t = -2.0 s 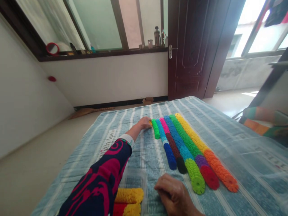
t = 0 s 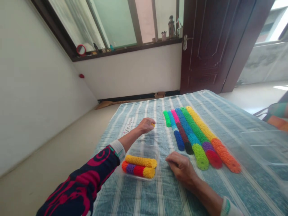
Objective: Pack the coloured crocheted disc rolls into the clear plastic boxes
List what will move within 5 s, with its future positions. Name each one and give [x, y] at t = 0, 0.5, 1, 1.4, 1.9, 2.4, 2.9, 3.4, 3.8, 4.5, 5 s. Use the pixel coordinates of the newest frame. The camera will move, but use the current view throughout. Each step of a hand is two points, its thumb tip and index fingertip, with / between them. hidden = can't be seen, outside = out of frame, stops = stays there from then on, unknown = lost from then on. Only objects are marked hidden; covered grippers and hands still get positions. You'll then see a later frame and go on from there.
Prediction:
small stack of yellow crocheted discs: [153, 125] [143, 146] [147, 152] [146, 157] [178, 209] [177, 185] [177, 176] [178, 169] [178, 163] stops
left hand: [152, 127]/[156, 126] [144, 149]/[149, 147] [147, 154]/[151, 152] [147, 159]/[152, 156] outside [175, 190]/[178, 191] [181, 168]/[183, 170] [178, 164]/[181, 160] [166, 139]/[168, 142] [168, 125]/[169, 118] [171, 122]/[169, 118]
right hand: [170, 161]/[165, 164] [170, 161]/[166, 165] [170, 161]/[166, 165] [170, 162]/[166, 165] [171, 161]/[167, 162] [172, 158]/[170, 158] [181, 150]/[180, 148] [183, 148]/[181, 147] [182, 148]/[179, 147] [180, 149]/[176, 149] [180, 149]/[176, 149]

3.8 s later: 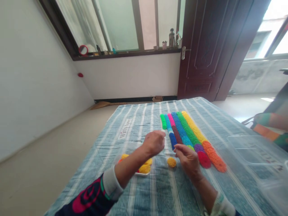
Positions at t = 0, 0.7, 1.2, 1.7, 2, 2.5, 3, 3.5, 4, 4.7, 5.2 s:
thick stack of green crocheted discs: [164, 125] [164, 124] [165, 123] [165, 124] [164, 124] [150, 134] [132, 151] [134, 153] stops
left hand: [162, 140]/[163, 143] [164, 128]/[165, 122] [167, 125]/[166, 121] [167, 125]/[165, 122] [166, 125]/[165, 122] [151, 138]/[150, 136] [132, 152]/[133, 151] [133, 153]/[133, 151] [132, 152]/[134, 154] unknown
right hand: [176, 149]/[173, 148] [174, 149]/[171, 150] [174, 150]/[170, 150] [174, 149]/[171, 150] [174, 150]/[170, 151] [170, 155]/[166, 153] [136, 158]/[130, 150] [136, 157]/[132, 155] [135, 158]/[131, 153] [136, 158]/[132, 153] [135, 158]/[134, 158]

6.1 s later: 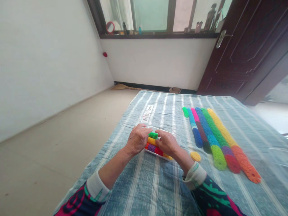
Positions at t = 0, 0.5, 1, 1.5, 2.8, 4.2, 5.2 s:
small stack of green crocheted discs: [186, 115] [186, 115] [186, 115] [186, 115] [186, 113] [184, 114] [164, 131]
left hand: [147, 134]/[152, 132] [149, 136]/[156, 136] [153, 136]/[156, 137] [155, 135]/[155, 138] [148, 123]/[148, 125] [149, 126]/[150, 129] [150, 127]/[150, 131]
right hand: [158, 141]/[155, 138] [159, 139]/[154, 137] [160, 139]/[155, 132] [160, 139]/[154, 131] [187, 115]/[185, 111] [187, 114]/[185, 114] [155, 140]/[159, 142]

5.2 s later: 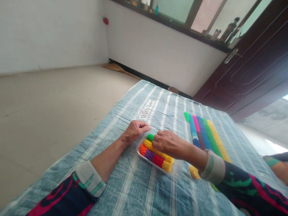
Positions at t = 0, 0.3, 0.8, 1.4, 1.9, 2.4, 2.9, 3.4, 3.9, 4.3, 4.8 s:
small stack of green crocheted discs: [167, 135] [157, 144] [160, 142] [158, 143] [158, 141] stops
right hand: [155, 145]/[158, 148] [160, 142]/[159, 145] [165, 138]/[163, 142] [163, 140]/[162, 143] [161, 140]/[161, 143] [178, 124]/[176, 123] [187, 119]/[185, 116] [187, 119]/[186, 115] [188, 118]/[187, 116] [189, 118]/[185, 116] [186, 118]/[183, 116]

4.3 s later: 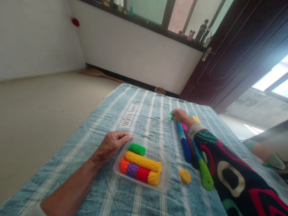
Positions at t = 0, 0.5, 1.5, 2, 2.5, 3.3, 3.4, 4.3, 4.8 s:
small stack of green crocheted discs: [172, 116] [170, 118] [158, 139] [149, 155] stops
right hand: [176, 118]/[172, 117] [172, 120]/[169, 118] [149, 153]/[148, 159] [157, 154]/[159, 160] [156, 155]/[158, 159] [156, 157]/[158, 162] [157, 157]/[158, 162] [174, 117]/[173, 113] [174, 117]/[173, 114]

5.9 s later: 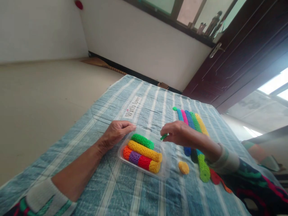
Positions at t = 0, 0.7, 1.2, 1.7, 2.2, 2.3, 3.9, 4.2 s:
thin stack of green crocheted discs: [164, 137] [158, 145] [153, 150] [154, 148] stops
right hand: [164, 139]/[164, 139] [152, 147]/[156, 152] [156, 144]/[159, 150] [160, 147]/[162, 152] [164, 146]/[164, 152] [164, 146]/[164, 151] unknown

